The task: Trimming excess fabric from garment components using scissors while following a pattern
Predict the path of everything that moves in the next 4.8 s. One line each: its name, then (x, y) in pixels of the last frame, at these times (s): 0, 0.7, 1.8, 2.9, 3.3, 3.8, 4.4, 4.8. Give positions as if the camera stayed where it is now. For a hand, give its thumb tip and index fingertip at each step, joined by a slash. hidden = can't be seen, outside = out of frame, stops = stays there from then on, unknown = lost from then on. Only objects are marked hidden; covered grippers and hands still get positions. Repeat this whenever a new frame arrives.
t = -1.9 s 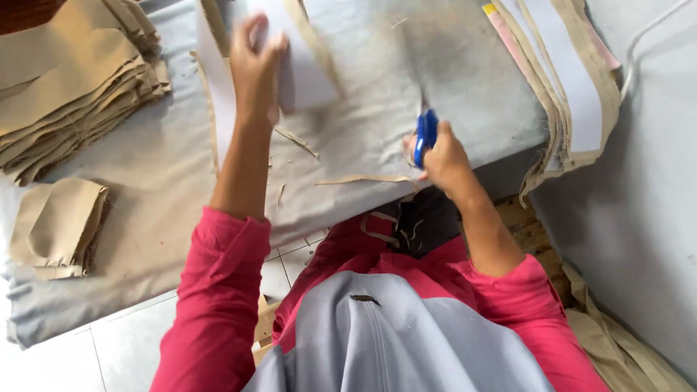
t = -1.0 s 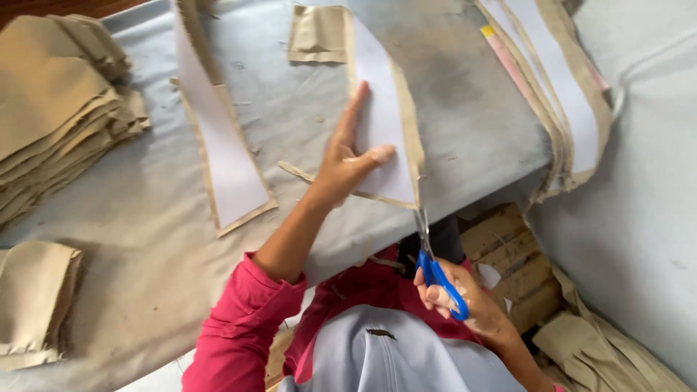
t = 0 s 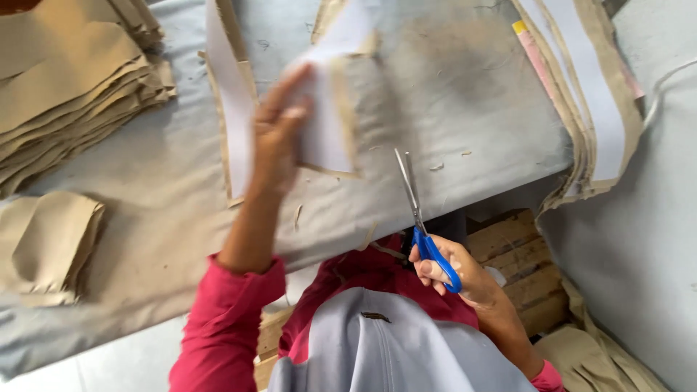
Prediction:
blue-handled scissors: (420, 226) (450, 236) (431, 221) (425, 215) (426, 212) (419, 215) (426, 214) (419, 218)
beige fabric band with white interfacing: (332, 60) outside (390, 77) (405, 84) (402, 86) (397, 94) (403, 112) (394, 114)
left hand: (308, 110)/(305, 71) outside (401, 155)/(390, 92) (407, 163)/(403, 98) (405, 165)/(403, 99) (398, 153)/(401, 117) (406, 170)/(409, 104) (398, 147)/(405, 120)
right hand: (418, 265)/(414, 262) (444, 275)/(439, 275) (422, 249)/(416, 254) (411, 237)/(414, 249) (408, 232)/(416, 250) (404, 235)/(408, 250) (407, 231)/(409, 249) (401, 239)/(406, 252)

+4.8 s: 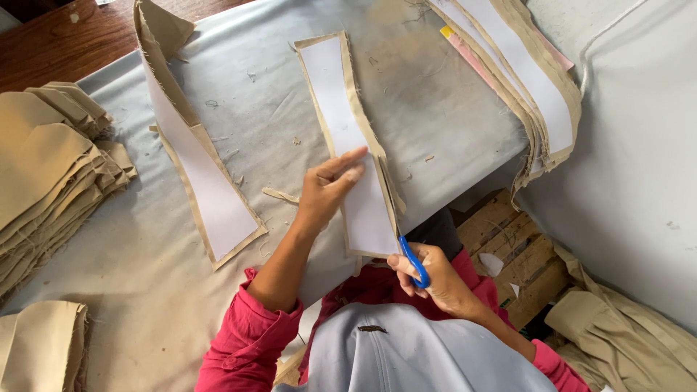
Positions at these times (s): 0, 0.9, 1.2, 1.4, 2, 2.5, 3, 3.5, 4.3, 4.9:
blue-handled scissors: (401, 233) (404, 232) (400, 233) (403, 231) (403, 233) (404, 232) (402, 233) (399, 234) (392, 225) (388, 221)
beige fabric band with white interfacing: (351, 144) (363, 166) (363, 174) (369, 184) (370, 185) (376, 207) (374, 206) (369, 208) (365, 211) (364, 217)
left hand: (363, 173)/(363, 147) (374, 188)/(364, 133) (369, 185)/(365, 145) (380, 195)/(371, 136) (374, 186)/(367, 135) (370, 187)/(360, 130) (370, 186)/(359, 129) (364, 178)/(355, 134) (362, 179)/(344, 127) (362, 186)/(348, 127)
right hand: (389, 258)/(398, 269) (384, 250)/(398, 266) (386, 256)/(394, 266) (389, 252)/(393, 263) (383, 252)/(391, 263) (380, 253)/(390, 264) (379, 247)/(390, 262) (382, 260)/(398, 273) (372, 240)/(378, 254) (364, 237)/(365, 244)

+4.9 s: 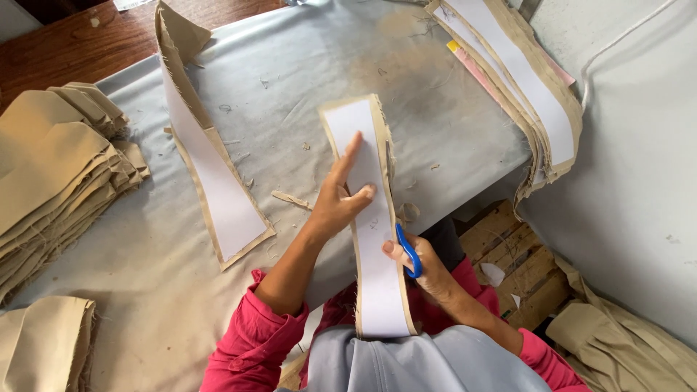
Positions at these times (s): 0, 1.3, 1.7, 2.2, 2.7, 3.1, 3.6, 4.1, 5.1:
blue-handled scissors: (397, 224) (399, 217) (403, 212) (401, 209) (398, 215) (400, 216) (400, 217) (408, 211) (417, 203)
beige fabric band with white interfacing: (374, 220) (391, 216) (393, 224) (388, 226) (386, 238) (386, 238) (392, 237) (402, 250) (405, 260)
left hand: (372, 190)/(360, 132) (378, 199)/(369, 140) (384, 205)/(379, 146) (376, 188)/(375, 162) (374, 194)/(360, 135) (374, 196)/(361, 136) (377, 197)/(370, 135) (381, 211)/(384, 155) (387, 217)/(397, 163)
right hand: (374, 240)/(374, 247) (385, 231)/(394, 245) (387, 226)/(393, 241) (384, 229)/(392, 243) (382, 234)/(387, 243) (375, 225)/(387, 243) (383, 233)/(394, 250) (391, 229)/(401, 246) (402, 218)/(406, 238)

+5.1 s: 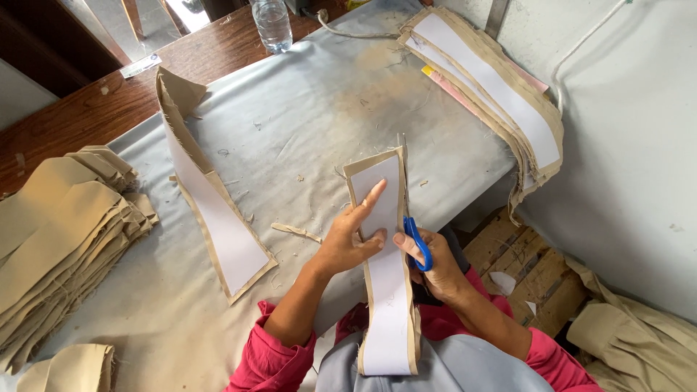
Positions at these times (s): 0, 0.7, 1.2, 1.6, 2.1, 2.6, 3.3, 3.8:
blue-handled scissors: (408, 218) (466, 209) (462, 168) (481, 203) (511, 210) (500, 215) (499, 226) (452, 257)
beige fabric band with white interfacing: (388, 272) (316, 199) (268, 156) (276, 184) (276, 184) (276, 184) (231, 169) (274, 152)
long beige fabric offcut strip: hidden (381, 201) (381, 201) (423, 249) hidden hidden hidden hidden
left hand: (381, 234)/(382, 183) (249, 140)/(232, 109) (309, 111)/(303, 98) (408, 259)/(412, 255) outside/(608, 374) (457, 293)/(465, 239) (273, 177)/(233, 195) (326, 185)/(313, 185)
right hand: (395, 234)/(402, 253) (447, 228)/(448, 240) (436, 199)/(444, 199) (455, 223)/(460, 224) (486, 235)/(483, 239) (475, 236)/(476, 242) (479, 254)/(475, 260) (448, 292)/(445, 282)

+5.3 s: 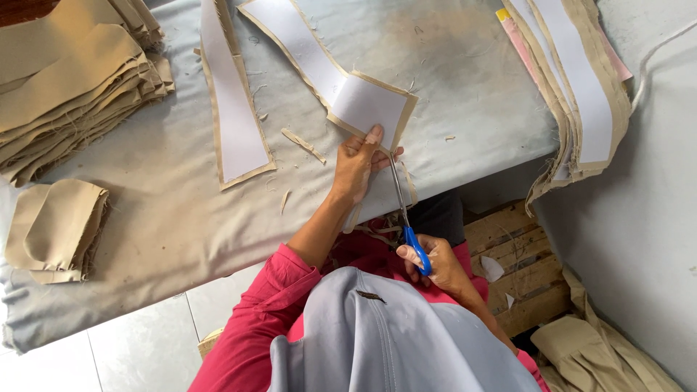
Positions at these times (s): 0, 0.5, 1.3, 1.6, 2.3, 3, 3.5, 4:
blue-handled scissors: (406, 222) (405, 222) (431, 215) (426, 215) (415, 208) (417, 209) (423, 209) (428, 205)
beige fabric band with white interfacing: (325, 76) (323, 72) (359, 90) (364, 102) (354, 99) (363, 104) (366, 112) (372, 112)
left hand: (382, 124)/(391, 130) (379, 123)/(389, 129) (418, 140)/(415, 133) (429, 143)/(422, 131) (409, 139)/(400, 126) (417, 148)/(406, 135) (422, 163)/(413, 150) (428, 169)/(421, 157)
right hand: (395, 248)/(408, 263) (394, 249)/(404, 261) (408, 247)/(409, 246) (405, 244)/(406, 244) (396, 235)/(402, 243) (394, 236)/(402, 245) (397, 232)/(405, 243) (404, 230)/(409, 239)

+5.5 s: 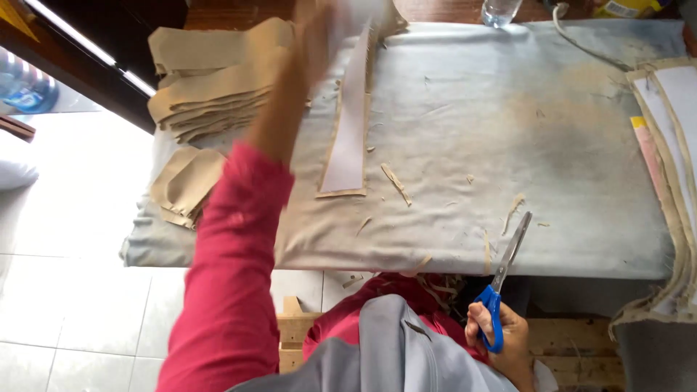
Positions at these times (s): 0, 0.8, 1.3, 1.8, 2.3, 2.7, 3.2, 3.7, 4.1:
blue-handled scissors: (498, 283) outside outside outside outside outside outside (535, 205) (501, 222)
beige fabric band with white interfacing: (343, 22) (337, 99) stops
beige fabric band with white interfacing: (688, 152) (688, 152) (688, 152) (688, 152) outside (680, 173) (552, 216) (410, 134) (399, 129)
left hand: (320, 38)/(339, 47) (427, 161)/(425, 171) (448, 153)/(463, 159) (453, 151)/(468, 158) (460, 159)/(473, 165) (497, 216)/(505, 235) (491, 253)/(519, 226) (481, 140)/(500, 150) (478, 162)/(489, 166)
right hand: (472, 302)/(470, 316) outside outside outside (696, 313)/outside (620, 299)/(645, 303) (578, 266)/(590, 260) (500, 226)/(508, 224) (482, 242)/(468, 243)

